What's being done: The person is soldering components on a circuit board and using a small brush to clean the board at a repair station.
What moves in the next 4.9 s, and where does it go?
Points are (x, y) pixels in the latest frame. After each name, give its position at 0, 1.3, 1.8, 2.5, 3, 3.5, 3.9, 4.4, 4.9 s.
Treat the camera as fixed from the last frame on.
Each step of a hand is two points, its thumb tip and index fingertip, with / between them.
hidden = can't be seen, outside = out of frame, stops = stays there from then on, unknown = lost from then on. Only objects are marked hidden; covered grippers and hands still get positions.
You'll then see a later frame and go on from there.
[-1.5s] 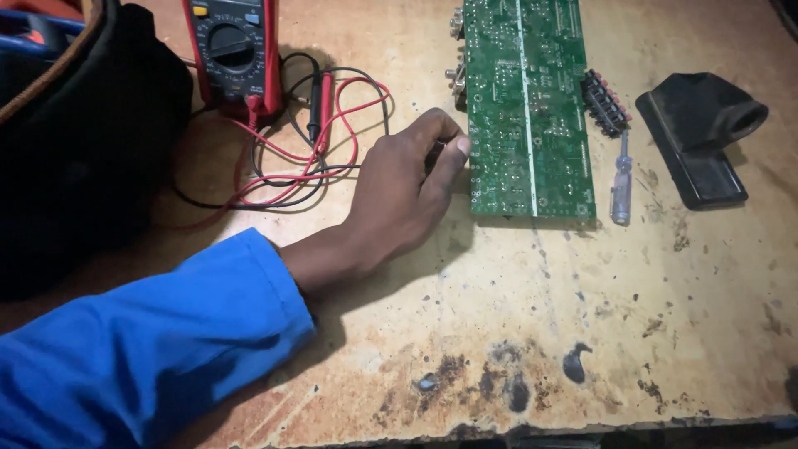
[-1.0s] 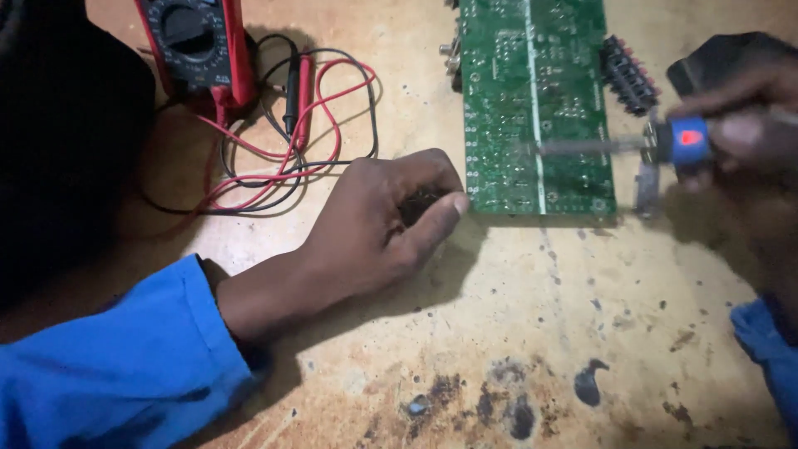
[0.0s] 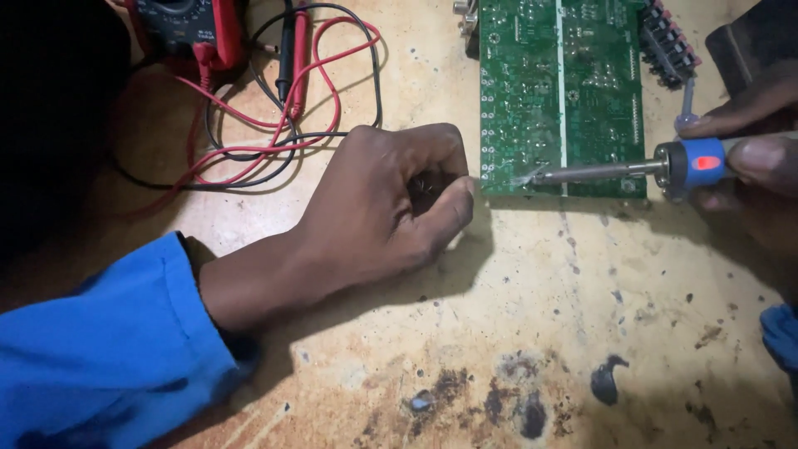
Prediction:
blue and grey soldering iron: (701, 163) (707, 152) (709, 153) (717, 148) (711, 149) (707, 145) (700, 152) stops
thin solder wire: (424, 187) (428, 189) (435, 190) (432, 197) (439, 207) stops
left hand: (471, 183)/(456, 209) (481, 189)/(457, 210) (478, 191)/(462, 214) (469, 198)/(453, 216) (477, 206)/(461, 219) (469, 202)/(439, 224) (472, 204)/(446, 221) (472, 203)/(446, 220) (476, 202)/(454, 219)
right hand: (724, 147)/(683, 130) (711, 141)/(677, 123) (714, 142)/(681, 128) (731, 134)/(688, 120) (724, 136)/(680, 124) (714, 137)/(674, 113) (703, 143)/(667, 121) stops

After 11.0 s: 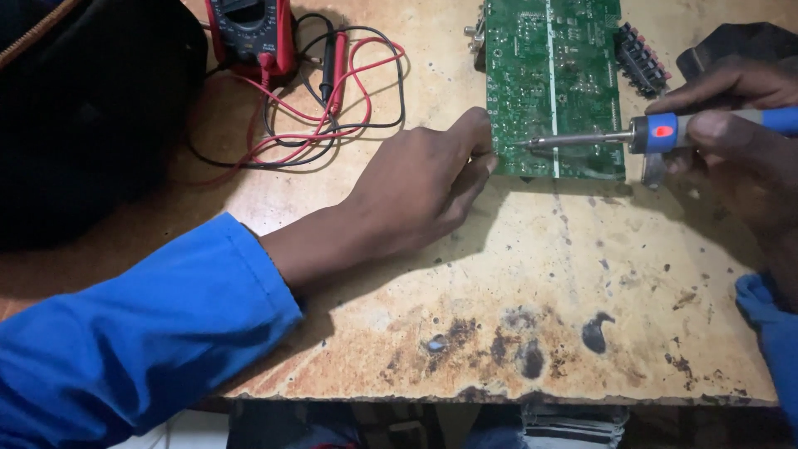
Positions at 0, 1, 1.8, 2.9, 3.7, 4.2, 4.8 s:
left hand: (491, 163)/(479, 156) (489, 164)/(476, 157) (485, 148)/(472, 142) (481, 144)/(465, 134) (480, 137)/(466, 133) stops
right hand: (689, 123)/(659, 105) (687, 126)/(656, 111) (692, 120)/(671, 107) (677, 135)/(650, 103) (680, 128)/(654, 98) (675, 137)/(654, 101) (673, 143)/(646, 107)

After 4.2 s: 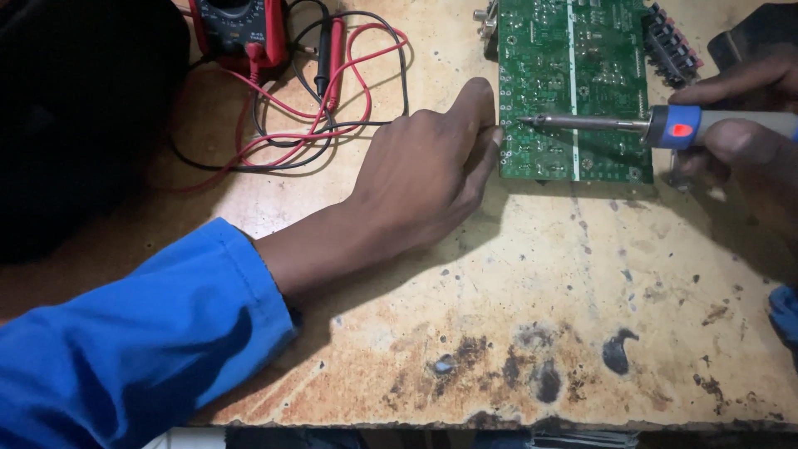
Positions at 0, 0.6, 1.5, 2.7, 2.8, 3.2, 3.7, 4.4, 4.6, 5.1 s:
blue and grey soldering iron: (691, 128) (690, 132) (707, 122) (714, 124) (710, 126) (707, 128) (710, 127) (711, 105) (694, 109) (690, 111)
thin solder wire: (487, 127) (490, 127) (493, 126) (495, 131) (496, 131) (497, 129) (497, 131) (485, 99) stops
left hand: (493, 135)/(476, 129) (494, 135)/(476, 128) (501, 133)/(488, 123) (506, 133)/(490, 124) (507, 133)/(491, 124) (505, 132)/(491, 121) (507, 135)/(493, 125) (486, 106)/(479, 98) stops
right hand: (707, 133)/(683, 91) (704, 140)/(673, 99) (714, 124)/(693, 106) (735, 119)/(704, 89) (735, 122)/(703, 90) (730, 122)/(701, 92) (728, 118)/(701, 90) (726, 100)/(697, 83) (717, 110)/(702, 83) (706, 121)/(681, 94)

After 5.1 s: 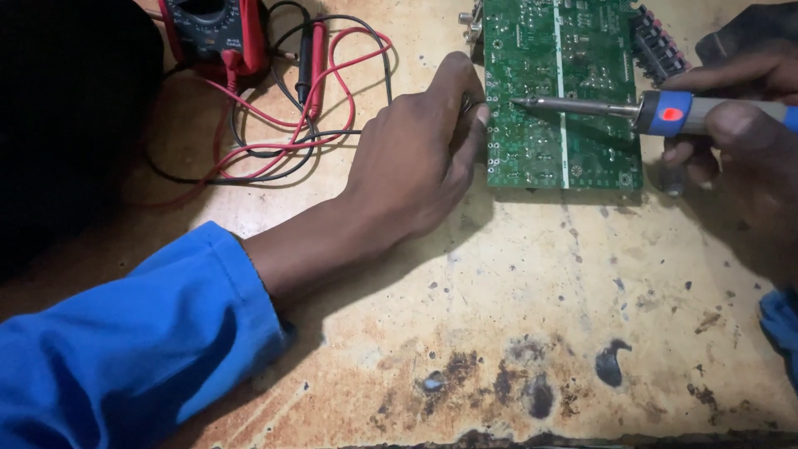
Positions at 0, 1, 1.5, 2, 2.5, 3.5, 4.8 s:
left hand: (480, 112)/(470, 103) (483, 121)/(474, 108) (483, 120)/(473, 108) (481, 104)/(471, 99) (482, 94)/(476, 81) (481, 85)/(476, 71) (486, 84)/(478, 76)
right hand: (697, 125)/(672, 97) (713, 110)/(685, 80) (706, 123)/(678, 93) (707, 108)/(679, 86) (699, 111)/(678, 80) (693, 118)/(669, 80) (694, 114)/(671, 82)

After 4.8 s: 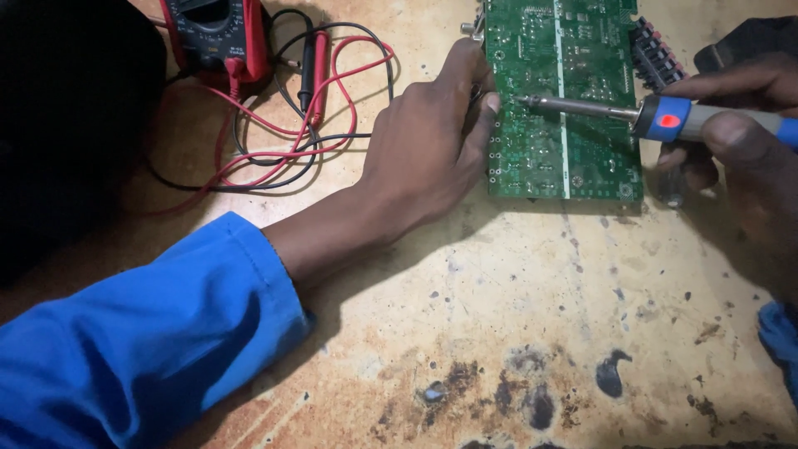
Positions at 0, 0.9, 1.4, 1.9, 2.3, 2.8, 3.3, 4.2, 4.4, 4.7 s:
blue and grey soldering iron: (680, 121) (691, 109) (665, 109) (666, 110) (724, 90) (737, 133) (751, 110) (658, 93) (705, 62) (772, 36)
green circuit board: (560, 82) (560, 82) (560, 82) (560, 82) (560, 82) (560, 82) (560, 82) (568, 64) (573, 45) (594, 25)
left hand: (489, 95)/(481, 86) (483, 87)/(472, 76) (491, 72)/(484, 67) (488, 68)/(481, 63) (480, 67)/(474, 56) (475, 72)/(475, 63) (466, 72)/(468, 69) (461, 105)/(451, 103) (465, 106)/(454, 102) (483, 123)/(479, 119)
right hand: (695, 127)/(672, 95) (710, 117)/(690, 86) (683, 116)/(660, 83) (698, 112)/(667, 81) (766, 88)/(729, 66) (773, 102)/(717, 105) (789, 92)/(744, 82) (600, 195)/(641, 120) (612, 175)/(682, 92) (644, 133)/(751, 57)

